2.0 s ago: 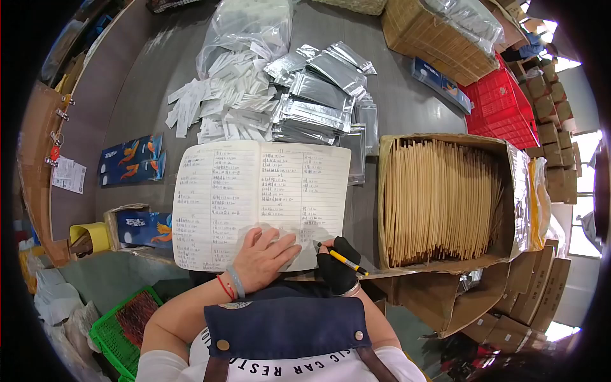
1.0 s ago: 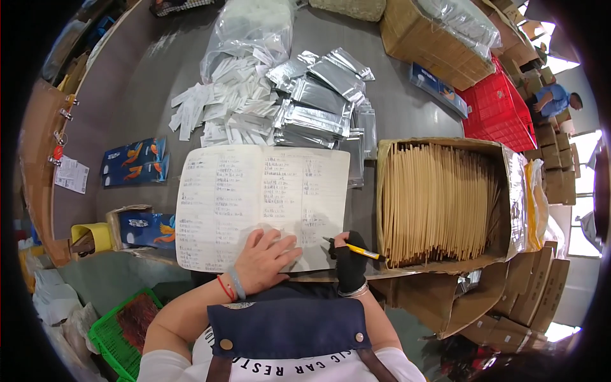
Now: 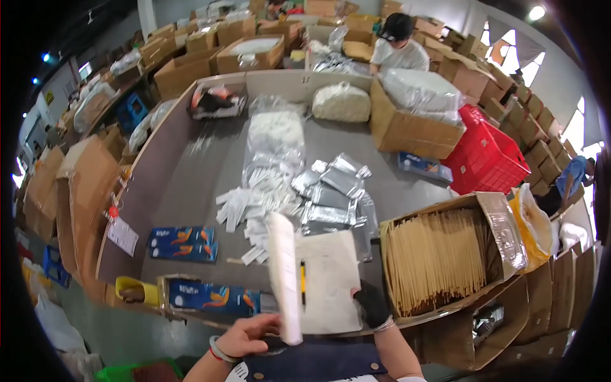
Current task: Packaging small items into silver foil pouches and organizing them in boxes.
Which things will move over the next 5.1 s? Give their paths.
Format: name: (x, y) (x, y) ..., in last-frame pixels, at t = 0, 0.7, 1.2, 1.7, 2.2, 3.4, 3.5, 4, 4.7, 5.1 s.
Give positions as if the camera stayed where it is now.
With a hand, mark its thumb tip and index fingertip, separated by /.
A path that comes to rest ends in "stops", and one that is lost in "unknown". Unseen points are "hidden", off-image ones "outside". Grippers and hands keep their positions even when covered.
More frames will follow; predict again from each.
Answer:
handwritten notebook: (310, 279) (343, 177) (399, 65) (365, 93) (365, 93) (386, 82) (387, 84) (382, 85) stops
small white sachet: hidden hidden hidden hidden (311, 248) (311, 248) (311, 248) (311, 248) (311, 248) (327, 259)
left hand: (270, 341)/(276, 309) (297, 244)/(294, 226) (245, 285)/(244, 276) (247, 288)/(246, 280) (247, 316)/(244, 304) (248, 294)/(243, 286) (248, 293)/(244, 286) (245, 298)/(243, 288) (250, 262)/(249, 260) (322, 268)/(319, 254)
right hand: (351, 292)/(348, 284) (375, 227)/(371, 223) (408, 95)/(410, 91) (377, 146)/(383, 133) (359, 304)/(362, 290) (399, 110)/(409, 113) (399, 112)/(411, 114) (422, 244)/(429, 238) (439, 264)/(446, 259) (438, 265)/(443, 263)

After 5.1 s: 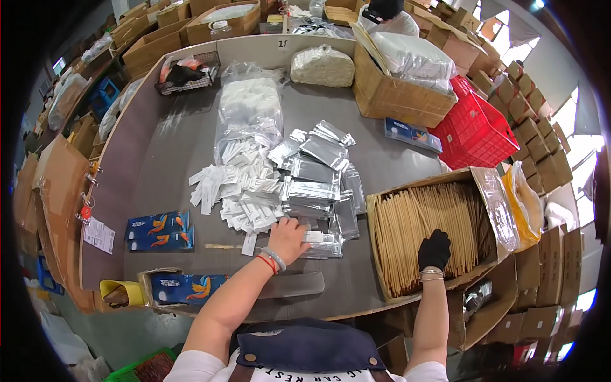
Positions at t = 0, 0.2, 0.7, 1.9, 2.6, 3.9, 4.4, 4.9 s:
blue printed pouch: (193, 288) (193, 288) (193, 288) (213, 288) (157, 239) stops
pair of wooden chopsticks: hidden (436, 208) (384, 252) hidden hidden hidden hidden hidden
small white sachet: hidden hidden hidden hidden hidden hidden (244, 239) (309, 235)
left hand: (308, 246)/(305, 231) (307, 247)/(306, 231) (307, 249)/(302, 238) (267, 298)/(269, 272) (251, 291)/(226, 265) (249, 239)/(236, 213) (244, 249)/(240, 246) (301, 251)/(299, 233)
right hand: (429, 242)/(434, 240) (438, 241)/(445, 235) (362, 267)/(360, 261) (282, 294)/(282, 272) (304, 298)/(306, 272) (359, 349)/(297, 314) (392, 275)/(395, 264) (428, 248)/(434, 246)

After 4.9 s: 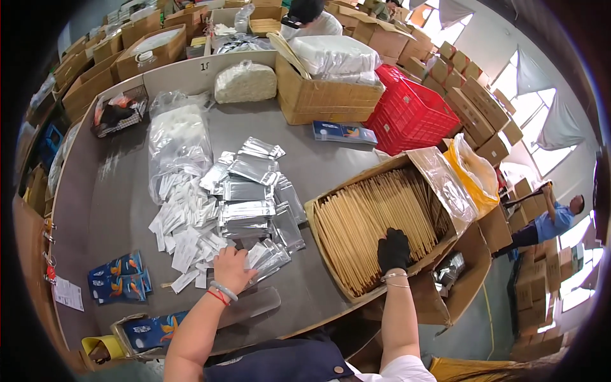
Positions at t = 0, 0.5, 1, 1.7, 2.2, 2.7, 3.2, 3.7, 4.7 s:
long metal guide scoop: (251, 306) (251, 306) (251, 306) (268, 296) (246, 308) (231, 315) (257, 307) stops
blue printed pouch: (158, 329) (158, 329) (174, 329) (149, 317) (119, 301) stops
pair of wooden chopsticks: hidden (296, 264) (242, 309) hidden hidden hidden hidden hidden hidden
silver foil packet: (268, 260) (251, 308) (238, 316) hidden hidden hidden hidden hidden hidden
small white sachet: (256, 254) (247, 311) hidden hidden hidden hidden hidden hidden hidden
small white sachet: hidden (184, 280) (184, 280) (184, 280) (184, 280) (187, 280) (189, 288) (179, 291) (233, 301)
left hand: (253, 272)/(246, 255) (237, 321)/(233, 307) (235, 331)/(223, 305) (200, 322)/(206, 311) (216, 321)/(186, 302) (190, 297)/(180, 281) (187, 296)/(182, 291) (177, 301)/(173, 295) (222, 303)/(221, 299)
right hand: (380, 238)/(386, 235) (332, 273)/(325, 265) (262, 307)/(255, 298) (260, 316)/(256, 291) (258, 322)/(253, 297) (256, 297)/(255, 281) (377, 234)/(382, 233) (378, 233)/(385, 233) (391, 281)/(412, 271)

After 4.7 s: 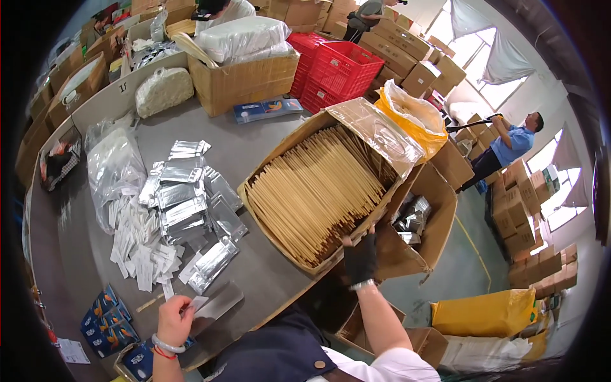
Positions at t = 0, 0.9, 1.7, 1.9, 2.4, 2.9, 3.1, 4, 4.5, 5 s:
pair of wooden chopsticks: hidden hidden hidden hidden hidden (249, 242) (224, 286) (233, 311) (202, 300) (218, 300)
silver foil packet: (213, 263) (213, 263) (218, 252) (218, 253) (219, 252) (225, 306) (228, 315) (240, 320) (214, 313) (216, 314)
small white sachet: (198, 304) (214, 285) hidden hidden hidden hidden (217, 312) (212, 311) (209, 311) (213, 315)
left hand: (191, 309)/(188, 305) (208, 293)/(205, 288) (214, 275)/(206, 262) (215, 276)/(203, 258) (213, 273)/(203, 256) (220, 315)/(213, 303) (217, 322)/(205, 307) (216, 321)/(211, 318) (207, 329)/(203, 325) (199, 326)/(187, 312)
right hand: (352, 243)/(372, 227) (324, 193)/(341, 173) (333, 208)/(338, 200) (333, 202)/(338, 198) (342, 199)/(345, 195) (290, 245)/(284, 239) (261, 276)/(252, 268) (257, 317)/(261, 306) (230, 295)/(231, 290) (253, 289)/(242, 280)

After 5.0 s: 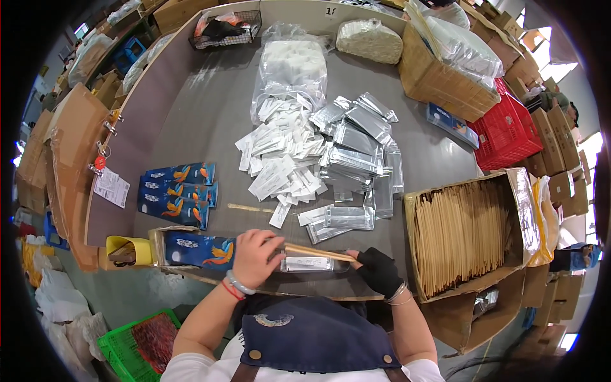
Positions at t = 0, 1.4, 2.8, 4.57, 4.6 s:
blue printed pouch: (210, 251) (173, 192) stops
silver foil packet: (349, 217) (349, 217) (349, 217) (305, 262) (304, 260)
left hand: (281, 261)/(281, 243) (275, 257)/(250, 226) (313, 216)/(310, 212) (278, 278)/(280, 243) (277, 277)/(279, 240)
right hand: (354, 265)/(351, 252) (329, 274)/(338, 246) (462, 252)/(468, 250) (325, 260)/(324, 254) (337, 260)/(335, 254)

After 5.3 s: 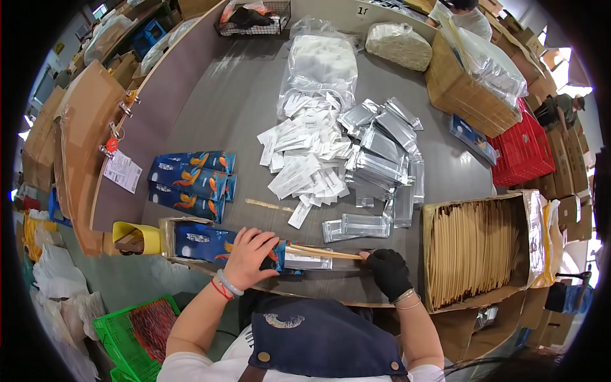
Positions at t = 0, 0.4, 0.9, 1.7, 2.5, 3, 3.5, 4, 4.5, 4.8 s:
long metal guide scoop: (336, 261) (336, 261) (344, 258) (335, 260) (312, 260) (318, 255) stops
blue printed pouch: (220, 246) (232, 247) (232, 248) (213, 138) stops
single wooden chopstick: hidden hidden hidden hidden hidden hidden hidden (475, 279) (386, 369) hidden
small white sachet: hidden hidden hidden hidden hidden hidden (279, 152) (275, 153) (275, 153) (273, 170)
left hand: (274, 274)/(278, 241) (292, 275)/(298, 243) (295, 269)/(314, 253) (289, 257)/(270, 225) (260, 166)/(256, 149) (267, 139)/(268, 133) (272, 164)/(274, 152) (268, 165)/(267, 152) (266, 159)/(262, 154) (273, 185)/(269, 186)
right hand: (369, 264)/(364, 257) (345, 262)/(345, 255) (325, 273)/(331, 246) (338, 277)/(347, 251) (330, 256)/(340, 235) (367, 248)/(378, 233) (477, 257)/(481, 257) (462, 303)/(464, 302) (399, 370)/(407, 371) (454, 288)/(462, 283)

